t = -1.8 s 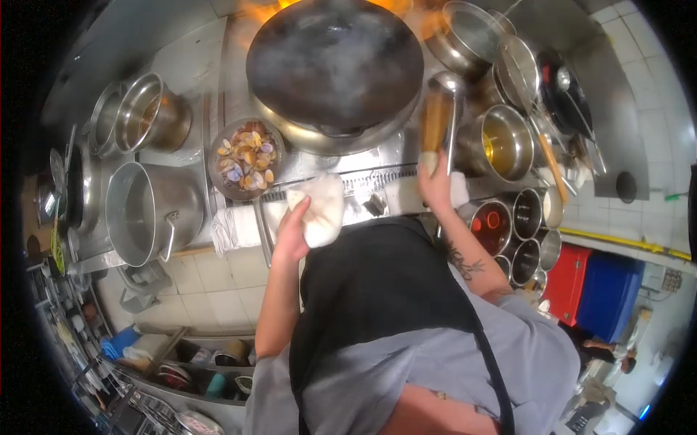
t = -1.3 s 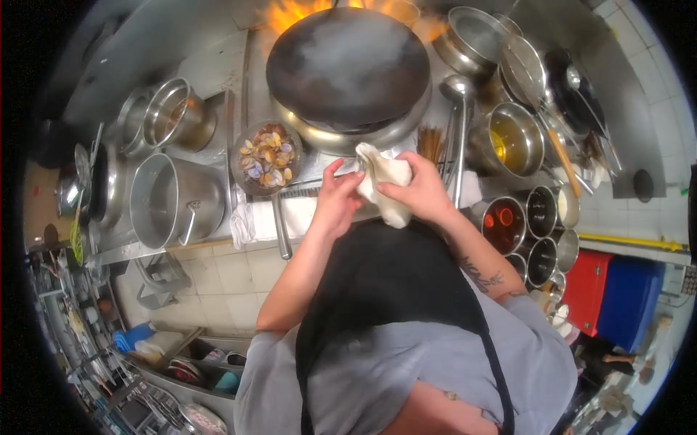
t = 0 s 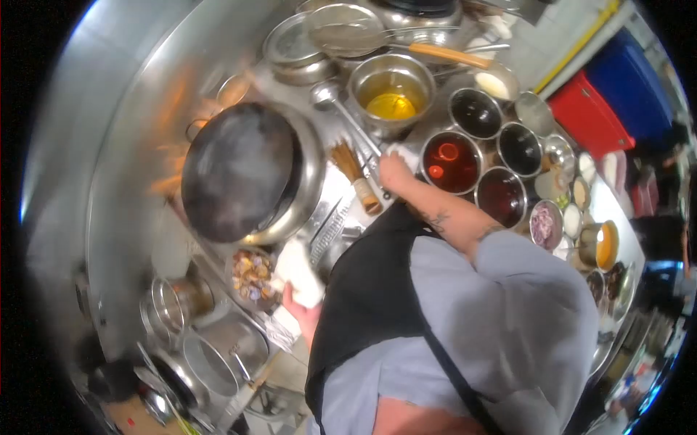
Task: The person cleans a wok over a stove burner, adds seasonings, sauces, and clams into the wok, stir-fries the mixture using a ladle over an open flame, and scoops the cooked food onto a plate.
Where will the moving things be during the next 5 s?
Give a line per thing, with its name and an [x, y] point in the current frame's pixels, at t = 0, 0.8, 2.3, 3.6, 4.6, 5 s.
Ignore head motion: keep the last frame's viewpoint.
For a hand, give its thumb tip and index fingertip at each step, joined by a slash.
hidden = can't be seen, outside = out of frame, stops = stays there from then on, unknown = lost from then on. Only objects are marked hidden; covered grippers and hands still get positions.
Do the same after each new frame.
white cloth: [298, 272] [302, 263] [280, 240] [345, 243] [324, 260] [329, 259]
long steel ladle: [359, 130] [380, 129] [431, 125] [275, 201] [279, 182] [272, 183]
left hand: [290, 283]/[294, 270] [289, 266]/[297, 257] [246, 239]/[262, 228] [336, 258]/[317, 249] [332, 291]/[307, 293] [451, 383]/[446, 379]
right hand: [381, 172]/[386, 161] [421, 198]/[420, 195] [446, 139]/[448, 143] [293, 213]/[293, 212] [314, 196]/[306, 187] [314, 202]/[293, 188]

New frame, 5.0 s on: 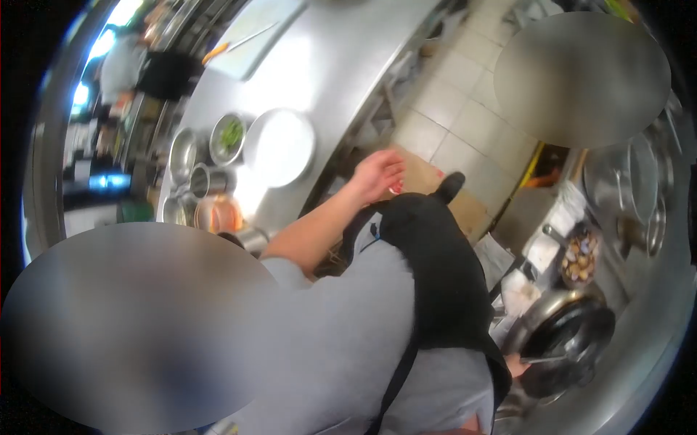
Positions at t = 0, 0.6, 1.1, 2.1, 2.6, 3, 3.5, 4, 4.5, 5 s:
long steel ladle: [544, 360] [543, 360] [537, 364] [520, 399] [395, 388] [338, 332] [339, 358] [498, 415] [545, 388] [562, 371]
small steel bowl: [229, 138] [232, 134] [313, 31] [594, 350] [530, 373] [405, 346] [426, 365] [549, 396] [596, 349] [594, 363]
left hand: [397, 158]/[402, 158] [221, 153]/[226, 148] [297, 61]/[309, 59] [601, 334]/[603, 344] [544, 341]/[538, 340] [420, 318]/[418, 319] [437, 334]/[436, 334] [551, 374]/[550, 369] [596, 335]/[595, 332] [593, 338]/[594, 339]
right hand: [520, 355]/[532, 360] [520, 356]/[518, 355] [517, 364]/[520, 360] [499, 363]/[499, 382] [388, 342]/[388, 351] [333, 287]/[332, 301] [320, 321]/[328, 326] [465, 402]/[467, 399] [529, 378]/[530, 379] [542, 366]/[544, 372]

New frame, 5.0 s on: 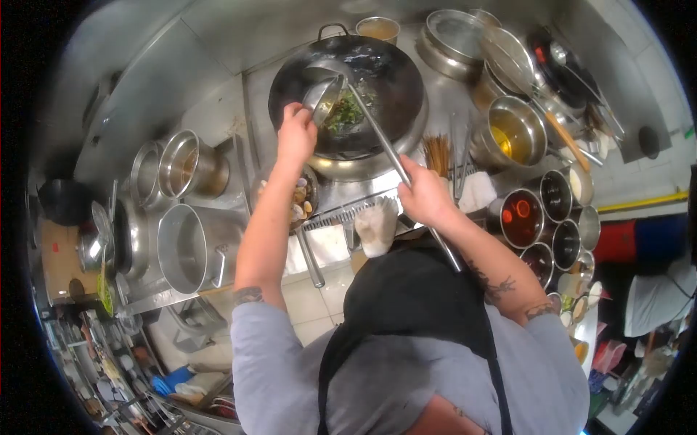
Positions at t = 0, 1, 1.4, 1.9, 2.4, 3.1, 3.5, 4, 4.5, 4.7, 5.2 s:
long steel ladle: [380, 136] [207, 262] [203, 264] [178, 261] [330, 120] [415, 118] [391, 137] [395, 122] [399, 143] [390, 138] [380, 130]
small steel bowl: [323, 101] [249, 221] [240, 220] [262, 181] [286, 142] [322, 108] [304, 115] [262, 393] outside stops
left hand: [310, 124]/[310, 118] [298, 180]/[301, 182] [294, 195]/[293, 182] [282, 192]/[280, 186] [287, 139]/[289, 139] [316, 123]/[314, 122] [300, 137]/[296, 143] [278, 339]/[276, 336] [329, 425]/[326, 419] [301, 330]/[300, 326] [386, 149]/[377, 152]
right hand: [407, 183]/[405, 155] [230, 271]/[218, 261] [205, 270]/[210, 276] [175, 248]/[179, 248] [363, 131]/[363, 127] [435, 165]/[421, 137] [429, 180]/[417, 154] [430, 154]/[413, 133] [434, 176]/[422, 154] [433, 172]/[418, 158] [416, 159]/[403, 137]

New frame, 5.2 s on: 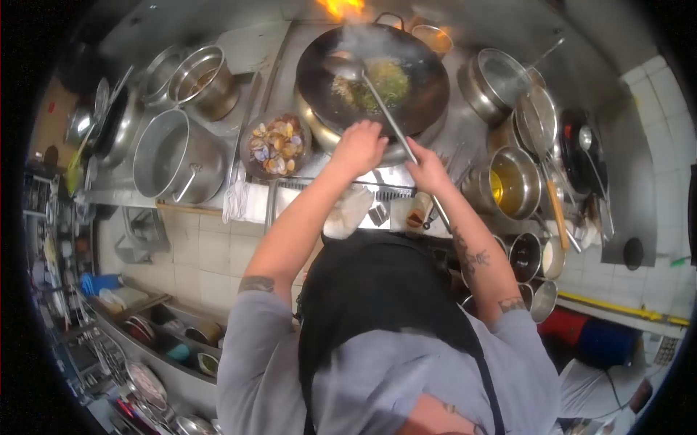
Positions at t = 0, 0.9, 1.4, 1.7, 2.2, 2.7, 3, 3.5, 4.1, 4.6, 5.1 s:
long steel ladle: [390, 122] [511, 217] [511, 317] [505, 314] [510, 319] [516, 331] [517, 275] [400, 131] [420, 133] [432, 149] [527, 329]
left hand: [388, 139]/[379, 139] [390, 139]/[383, 140] [391, 141]/[385, 138] [390, 141]/[384, 136] [390, 139]/[383, 135] [390, 140]/[385, 137] [386, 144]/[383, 139] [364, 194]/[370, 167] [319, 242]/[331, 227] [358, 268]/[372, 256] [399, 278]/[410, 274]
right hand: [411, 162]/[408, 138] [466, 264]/[482, 248] [483, 326]/[488, 321] [478, 321]/[480, 316] [487, 330]/[488, 327] [497, 352]/[500, 342] [482, 339]/[486, 317] [398, 155]/[402, 143] [417, 165]/[414, 151] [424, 207]/[433, 177] [470, 366]/[490, 350]

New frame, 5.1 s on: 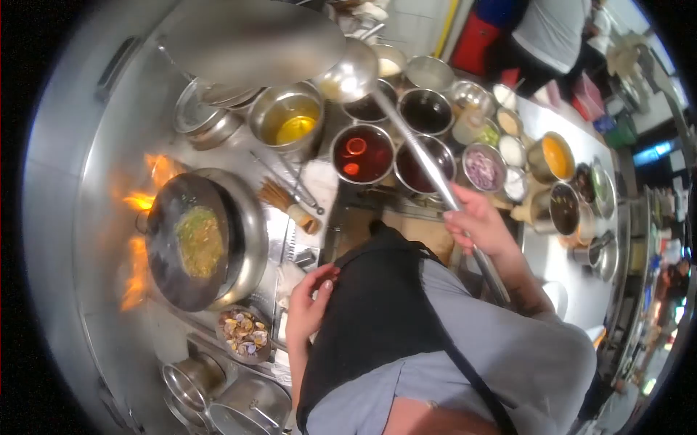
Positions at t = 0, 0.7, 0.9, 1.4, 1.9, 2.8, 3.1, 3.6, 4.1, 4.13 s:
long steel ladle: [408, 139] [465, 177] [472, 167] [478, 163] [468, 165] [219, 247] [238, 235] [262, 231] stops
squeeze bottle of yellow sauce: [468, 124] [468, 124] [468, 124] hidden hidden hidden hidden [471, 123] [431, 97] [409, 115]
left hand: [329, 283]/[332, 267] [337, 285]/[339, 270] [330, 286]/[332, 271] [326, 284]/[329, 269] [319, 287]/[318, 270] [300, 338]/[294, 327] [287, 324]/[285, 312] [305, 289]/[305, 274] [333, 276]/[314, 235] [333, 271]/[308, 229]
right hand: [447, 217]/[438, 181] [467, 207]/[466, 188] [475, 204]/[471, 189] [484, 205]/[480, 187] [478, 210]/[475, 194] [251, 241]/[235, 234] [268, 223]/[252, 193] [457, 126]/[488, 110] [432, 139]/[434, 42] [413, 162]/[399, 60]

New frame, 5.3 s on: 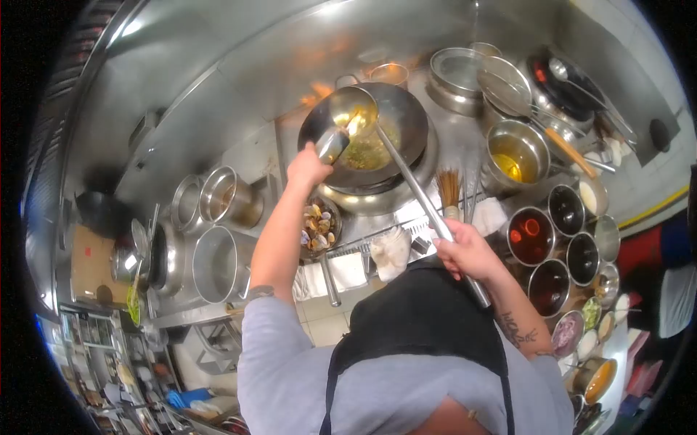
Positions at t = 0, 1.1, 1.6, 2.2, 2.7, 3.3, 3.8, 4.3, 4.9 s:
long steel ladle: [408, 179] [434, 193] [426, 186] [426, 186] [426, 186] [408, 167] [400, 185] [384, 189] [401, 184]
squeeze bottle of yellow sauce: [331, 145] [477, 108] [607, 284] [589, 302] [588, 298] [588, 298] [588, 298] [588, 298] hidden
small dark seasoning bottle: hidden hidden hidden [601, 282] [644, 254] [364, 207] [336, 144] [328, 155] [350, 126]
left hand: [328, 170]/[312, 151] [499, 159]/[497, 123] [604, 306]/[618, 288] [585, 310]/[602, 295] [610, 275]/[625, 237] [371, 224]/[353, 205] [327, 153]/[326, 148] [316, 161]/[317, 157] [360, 137]/[349, 116]
right hand: [435, 243]/[431, 236] [470, 246]/[483, 222] [609, 321]/[614, 320] [594, 287]/[605, 277] [635, 261]/[647, 242] [438, 213]/[443, 191] [434, 243]/[430, 241] [415, 232]/[415, 231] [433, 225]/[445, 196]

